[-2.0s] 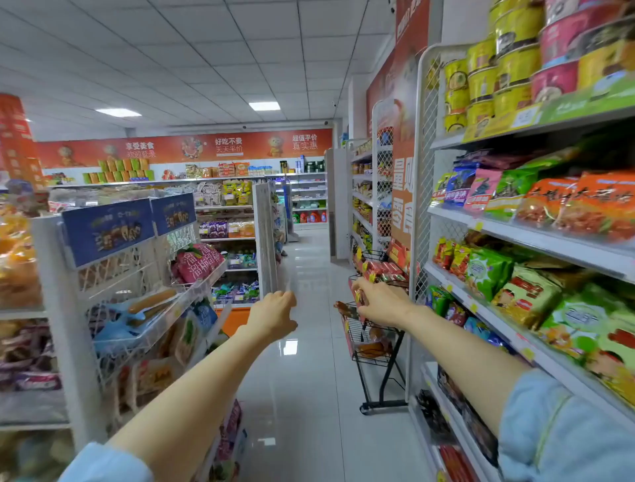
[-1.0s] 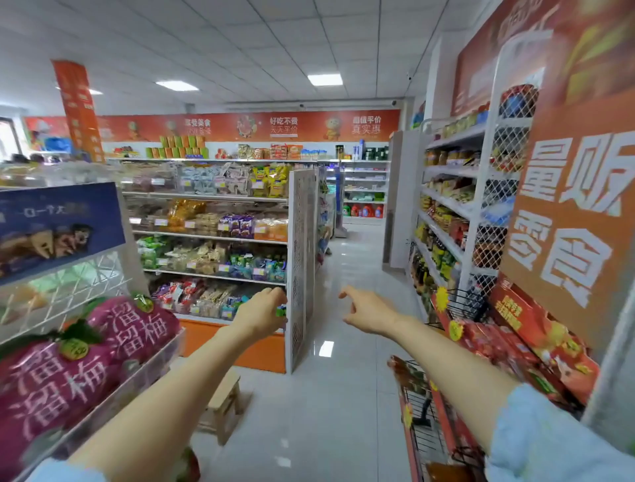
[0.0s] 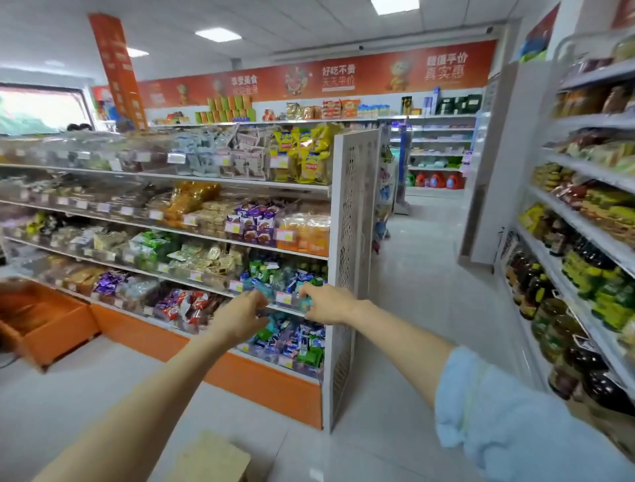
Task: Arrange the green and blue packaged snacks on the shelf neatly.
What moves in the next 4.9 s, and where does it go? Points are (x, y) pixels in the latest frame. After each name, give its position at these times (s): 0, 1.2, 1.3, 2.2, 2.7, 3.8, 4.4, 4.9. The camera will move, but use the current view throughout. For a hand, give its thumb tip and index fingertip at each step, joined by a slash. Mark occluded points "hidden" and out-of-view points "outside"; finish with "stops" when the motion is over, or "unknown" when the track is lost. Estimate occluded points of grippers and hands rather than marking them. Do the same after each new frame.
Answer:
left hand: (269, 314)/(265, 303) (279, 268)/(280, 266) (280, 268)/(281, 266) (255, 286)/(260, 287) (261, 322)/(268, 325) (246, 335)/(247, 335) (258, 328)/(262, 323) (260, 333)/(266, 326)
right hand: (306, 310)/(300, 292) (293, 269)/(295, 263) (294, 269)/(295, 263) (266, 288)/(270, 283) (271, 329)/(272, 325) (265, 339)/(261, 337) (270, 328)/(267, 325) (273, 327)/(272, 320)

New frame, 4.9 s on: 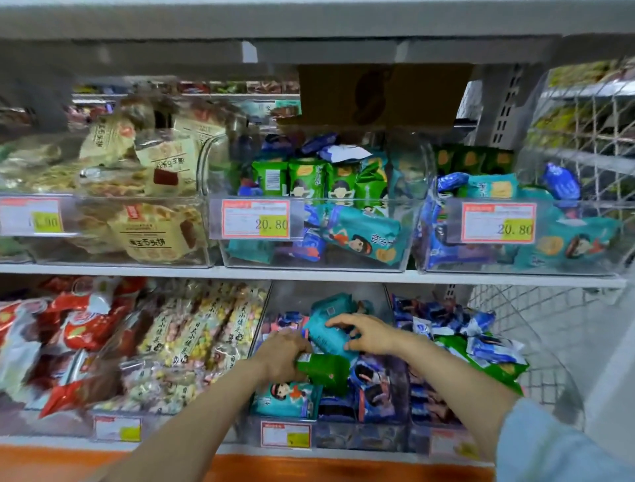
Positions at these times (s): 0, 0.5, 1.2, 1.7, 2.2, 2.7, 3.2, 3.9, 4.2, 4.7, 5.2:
green snack packet: (323, 370) (290, 333) (320, 356) (432, 243) (466, 116) (434, 118) (429, 135) stops
teal snack packet: (329, 336) (326, 337) (390, 339) (609, 252) (578, 122) (503, 112) (483, 133) (510, 136) stops
teal snack packet with cartoon girl: (286, 400) (286, 400) (286, 400) (286, 400) (286, 400) (286, 400) (286, 400) (286, 400) (286, 400) (286, 400) (320, 361)
left hand: (307, 373)/(313, 345) (287, 349)/(277, 325) (329, 353)/(317, 318) (429, 266)/(418, 197) (466, 115)/(447, 80) (436, 126)/(424, 102) (416, 145)/(409, 108) (459, 130)/(462, 101) (433, 243)/(438, 216) (312, 379)/(319, 362) (336, 382)/(332, 347)
right hand: (345, 345)/(327, 325) (324, 361)/(313, 319) (390, 337)/(391, 314) outside/(559, 212) (571, 133)/(586, 99) (496, 121)/(513, 103) (502, 149)/(494, 108) (495, 135)/(497, 95) (519, 262)/(508, 220) (413, 383)/(406, 355) (373, 369)/(367, 340)

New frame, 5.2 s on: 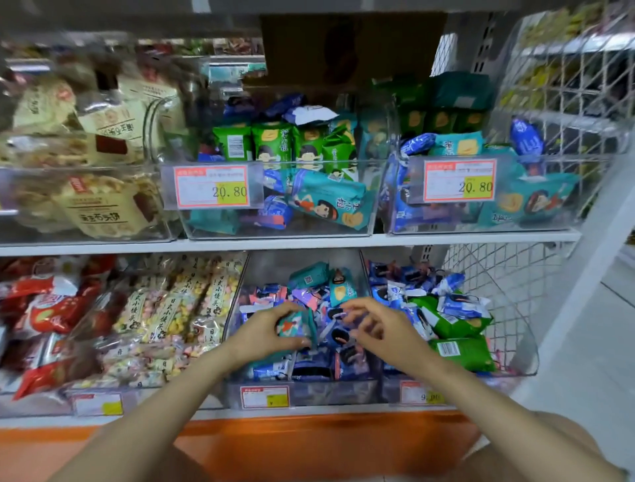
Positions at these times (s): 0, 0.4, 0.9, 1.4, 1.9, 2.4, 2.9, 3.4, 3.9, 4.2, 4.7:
teal snack packet with cartoon girl: (296, 327) (346, 311) (387, 295) (402, 296) (534, 302) outside outside (481, 66) (466, 95) (477, 96) (477, 96)
teal snack packet: (310, 275) (312, 274) (314, 273) (332, 290) (388, 277) (484, 65) (488, 85) hidden hidden hidden hidden
left hand: (311, 345)/(308, 313) (326, 276)/(329, 275) (319, 288)/(303, 263) (339, 307)/(327, 282) (386, 308)/(390, 250) (475, 81)/(468, 39) (480, 108)/(469, 92) (437, 80)/(434, 69) (445, 100)/(447, 94) (450, 92)/(452, 88) (404, 280)/(405, 265)
right hand: (346, 331)/(339, 304) (333, 327)/(347, 271) (374, 312)/(390, 265) (388, 311)/(402, 263) (512, 330)/(516, 233) outside outside (480, 71)/(513, 44) (471, 106)/(478, 85) (481, 89)/(490, 58) (471, 303)/(443, 279)

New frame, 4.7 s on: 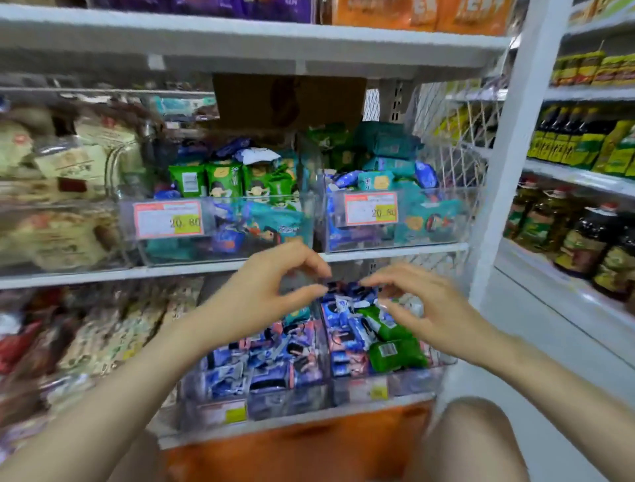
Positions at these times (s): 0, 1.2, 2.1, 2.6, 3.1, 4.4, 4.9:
teal snack packet: (297, 316) (295, 303) (334, 292) (387, 107) (408, 151) (401, 163) (399, 162)
green snack packet: (397, 354) (389, 354) (410, 320) (494, 184) (515, 175) (406, 135) (406, 135)
left hand: (327, 286)/(329, 275) (300, 318)/(299, 297) (338, 309)/(341, 275) (399, 118)/(384, 97) (399, 157)/(397, 135) (404, 154)/(403, 112) (392, 166)/(401, 121)
right hand: (379, 300)/(360, 285) (391, 364)/(373, 336) (399, 328)/(399, 293) (489, 192)/(489, 149) (508, 185)/(509, 140) (430, 154)/(418, 145) (432, 164)/(416, 150)

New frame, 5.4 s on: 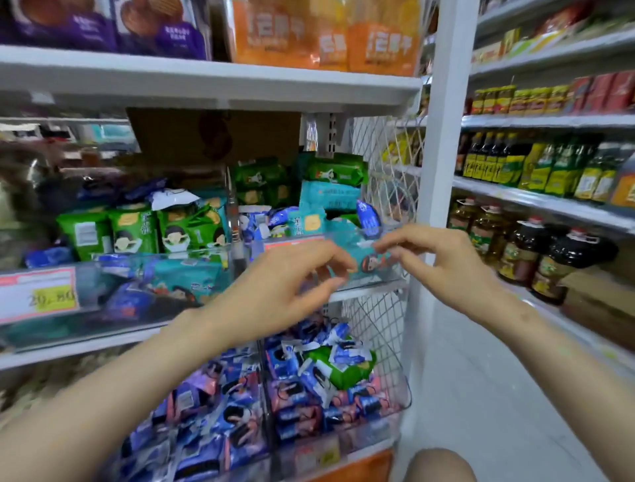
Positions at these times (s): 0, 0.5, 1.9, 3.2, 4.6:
green snack packet: (342, 364) (342, 364) (368, 355) (408, 367) (385, 414)
green snack packet: hidden hidden hidden (352, 364) (347, 414)
left hand: (344, 278)/(352, 269) (332, 346)/(336, 340) (357, 355)/(356, 342) (352, 376)/(350, 344) (351, 427)/(331, 396)
right hand: (390, 251)/(373, 247) (380, 342)/(368, 338) (359, 381)/(368, 339) (401, 385)/(406, 354) (391, 397)/(400, 373)

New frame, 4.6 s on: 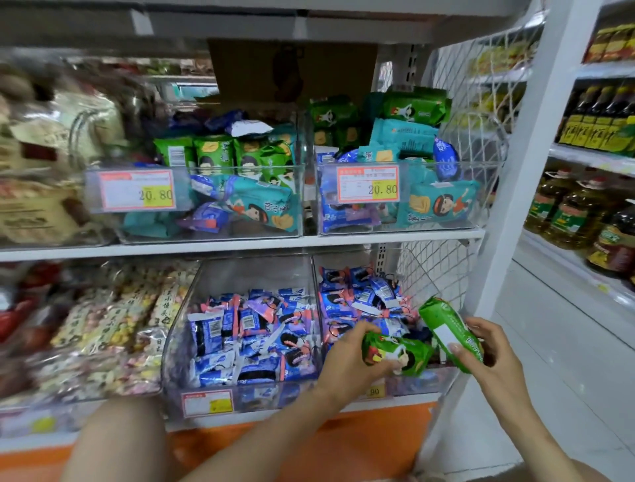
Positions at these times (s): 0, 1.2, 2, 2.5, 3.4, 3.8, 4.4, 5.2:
green snack packet: (415, 105) (415, 105) (415, 105) (415, 105) (415, 105) (414, 86) (417, 36) (417, 36)
green snack packet: (451, 334) (457, 95) (482, 88) (387, 93) (347, 129) hidden hidden hidden
green snack packet: (397, 354) (339, 74) (374, 96) (335, 150) stops
small blue cookie packet: (446, 159) (446, 159) (446, 159) (446, 159) (446, 159) (446, 159) (443, 150) (449, 112)
left hand: (401, 364)/(382, 334) (334, 83)/(324, 57) (372, 82)/(355, 65) (349, 74)/(352, 67) (337, 123)/(333, 104) (378, 128)/(411, 89) (383, 135)/(404, 115) (423, 143)/(422, 115)
right hand: (446, 346)/(461, 323) (463, 112)/(472, 73) (485, 107)/(495, 62) (392, 106)/(399, 73) (436, 129)/(425, 113) (428, 127)/(412, 104) (435, 163)/(416, 141) (441, 123)/(433, 94)

